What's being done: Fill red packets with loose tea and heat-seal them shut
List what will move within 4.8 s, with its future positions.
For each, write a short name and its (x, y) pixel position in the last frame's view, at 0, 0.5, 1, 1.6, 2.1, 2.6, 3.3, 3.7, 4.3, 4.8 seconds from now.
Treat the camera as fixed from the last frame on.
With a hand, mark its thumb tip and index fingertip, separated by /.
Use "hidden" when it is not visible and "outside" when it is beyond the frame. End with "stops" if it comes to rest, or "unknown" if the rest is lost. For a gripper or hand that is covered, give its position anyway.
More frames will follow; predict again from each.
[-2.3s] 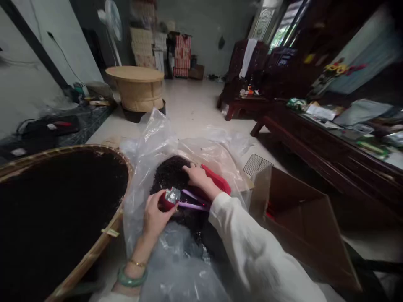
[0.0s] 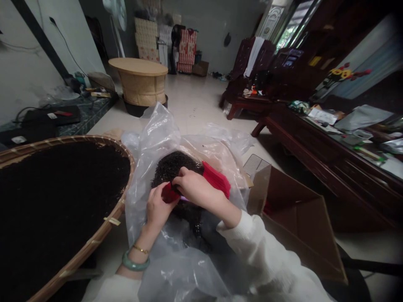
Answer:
right hand: (179, 186)/(175, 188) (177, 187)/(171, 188) (177, 193)/(167, 193) (183, 181)/(175, 186) (165, 197)/(164, 190) (182, 180)/(177, 179) (185, 181)/(181, 176) (187, 185)/(182, 184) (177, 188)/(175, 191) (180, 202)/(177, 201)

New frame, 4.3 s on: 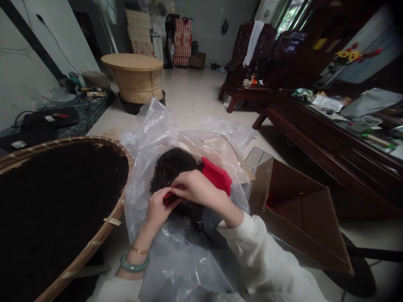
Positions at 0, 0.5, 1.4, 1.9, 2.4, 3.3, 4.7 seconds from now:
red foil tea packet: (169, 199) (170, 197) (173, 209) (174, 197) (174, 201) (173, 201) (170, 199)
left hand: (178, 197)/(176, 192) (175, 198)/(176, 189) (176, 189)/(172, 190) (184, 199)/(174, 187) (173, 199)/(173, 190) (177, 199)/(173, 186) (178, 196)/(170, 183)
right hand: (175, 187)/(173, 190) (180, 200)/(177, 199) (176, 190)/(175, 186) (179, 187)/(176, 185) (182, 205)/(183, 196) (181, 198)/(182, 196) (186, 169)/(183, 162)

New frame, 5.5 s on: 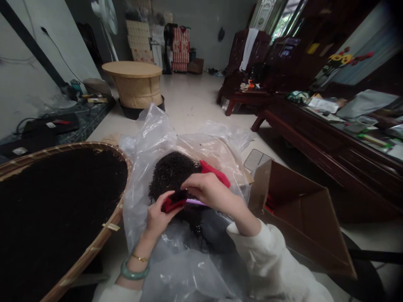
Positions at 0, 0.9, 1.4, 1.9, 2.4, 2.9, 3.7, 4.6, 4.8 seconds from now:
red foil tea packet: (174, 202) (168, 204) (174, 215) (173, 217) (174, 216) (179, 212) (168, 207) (177, 221) (177, 220)
purple handheld heat sealer: (195, 201) (195, 201) hidden hidden hidden hidden (199, 198) (187, 198) (186, 197)
left hand: (179, 204)/(173, 192) (178, 205)/(171, 193) (179, 203)/(173, 191) (173, 195)/(170, 198) (172, 194)/(170, 198) (175, 194)/(173, 194) (177, 197)/(173, 193) (189, 211)/(183, 205) (188, 209)/(183, 205)
right hand: (187, 186)/(178, 189) (174, 196)/(172, 189) (168, 197)/(170, 200) unknown

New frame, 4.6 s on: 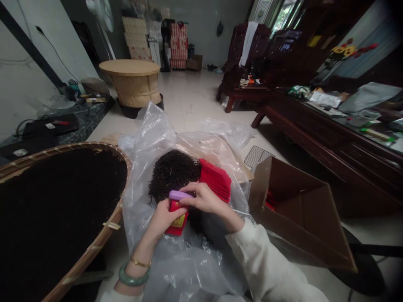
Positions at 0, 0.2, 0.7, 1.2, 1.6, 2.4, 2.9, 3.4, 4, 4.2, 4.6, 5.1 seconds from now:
red foil tea packet: (177, 219) (177, 219) (176, 217) (176, 216) (177, 215) (174, 208) (177, 215) (176, 219) (178, 227) (181, 226) (182, 229) (183, 237)
purple handheld heat sealer: (186, 196) (185, 195) (183, 193) (183, 193) (183, 191) (196, 180) (214, 201) stops
left hand: (188, 209)/(183, 203) (188, 208)/(182, 204) (188, 205)/(182, 203) (188, 204)/(182, 202) (189, 202)/(183, 201) (181, 194)/(176, 190) (177, 192)/(174, 199) (179, 195)/(177, 196) (180, 198)/(181, 196) (176, 197)/(178, 198) (158, 197)/(155, 198) (151, 217)/(152, 213)
right hand: (178, 202)/(175, 194) (178, 199)/(175, 193) (177, 196)/(174, 191) (177, 195)/(174, 190) (178, 194)/(175, 188) (193, 184)/(193, 174) (175, 194)/(179, 200) (176, 196)/(177, 201) (176, 204)/(172, 201) (175, 208)/(172, 202) (176, 215)/(174, 199) (173, 223)/(171, 210)

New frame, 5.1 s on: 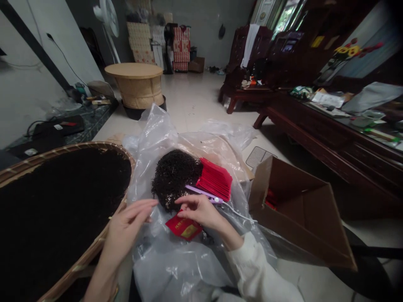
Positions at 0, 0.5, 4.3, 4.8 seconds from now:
left hand: (154, 209)/(155, 206) (170, 212)/(169, 224) unknown
right hand: (175, 216)/(173, 205) (174, 222)/(170, 211) (227, 168)/(223, 167) (211, 169)/(210, 170)

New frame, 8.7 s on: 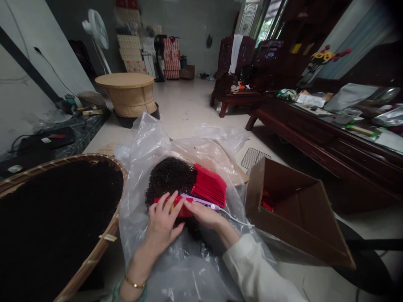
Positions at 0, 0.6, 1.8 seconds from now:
red foil tea packet: (176, 207) (165, 201) (165, 193)
left hand: (177, 215)/(182, 198) (168, 204)/(164, 192) (170, 197)/(161, 187)
right hand: (183, 201)/(171, 208) (181, 175)/(172, 187) (173, 176)/(170, 166)

